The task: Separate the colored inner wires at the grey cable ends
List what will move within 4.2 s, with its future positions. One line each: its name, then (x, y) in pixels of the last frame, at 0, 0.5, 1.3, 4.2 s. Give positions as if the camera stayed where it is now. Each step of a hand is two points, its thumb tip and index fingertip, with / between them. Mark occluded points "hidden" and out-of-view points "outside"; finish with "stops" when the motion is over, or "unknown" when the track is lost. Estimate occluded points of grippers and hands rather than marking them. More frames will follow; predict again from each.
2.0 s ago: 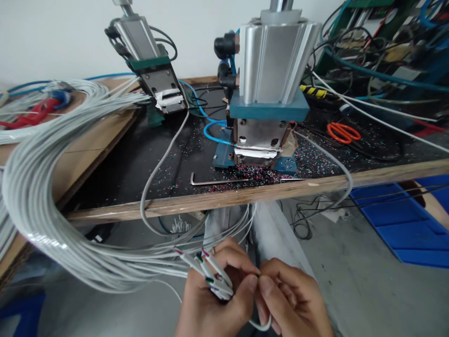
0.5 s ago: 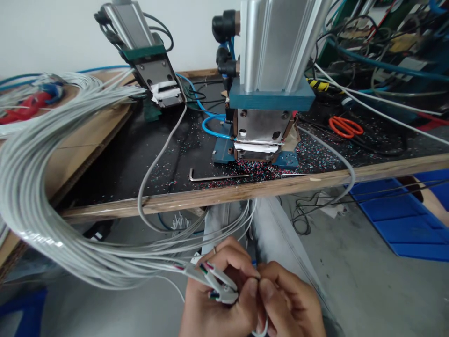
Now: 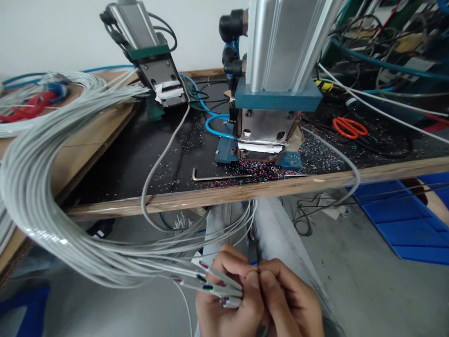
bundle of grey cables: (56, 236) (54, 237) (60, 235) (83, 216)
left hand: (253, 266)/(254, 284) (264, 260)/(260, 270) (249, 260)/(254, 279) unknown

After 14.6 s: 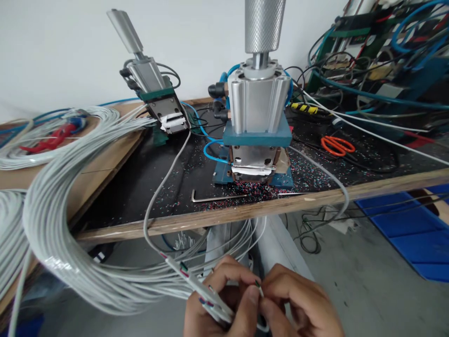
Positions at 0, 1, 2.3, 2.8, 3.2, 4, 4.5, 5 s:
right hand: (257, 300)/(261, 319) (251, 302)/(262, 329) (246, 303)/(263, 328) (242, 305)/(262, 328) (246, 310)/(253, 327) (243, 318)/outside (246, 300)/(250, 327) (247, 298)/(252, 327)

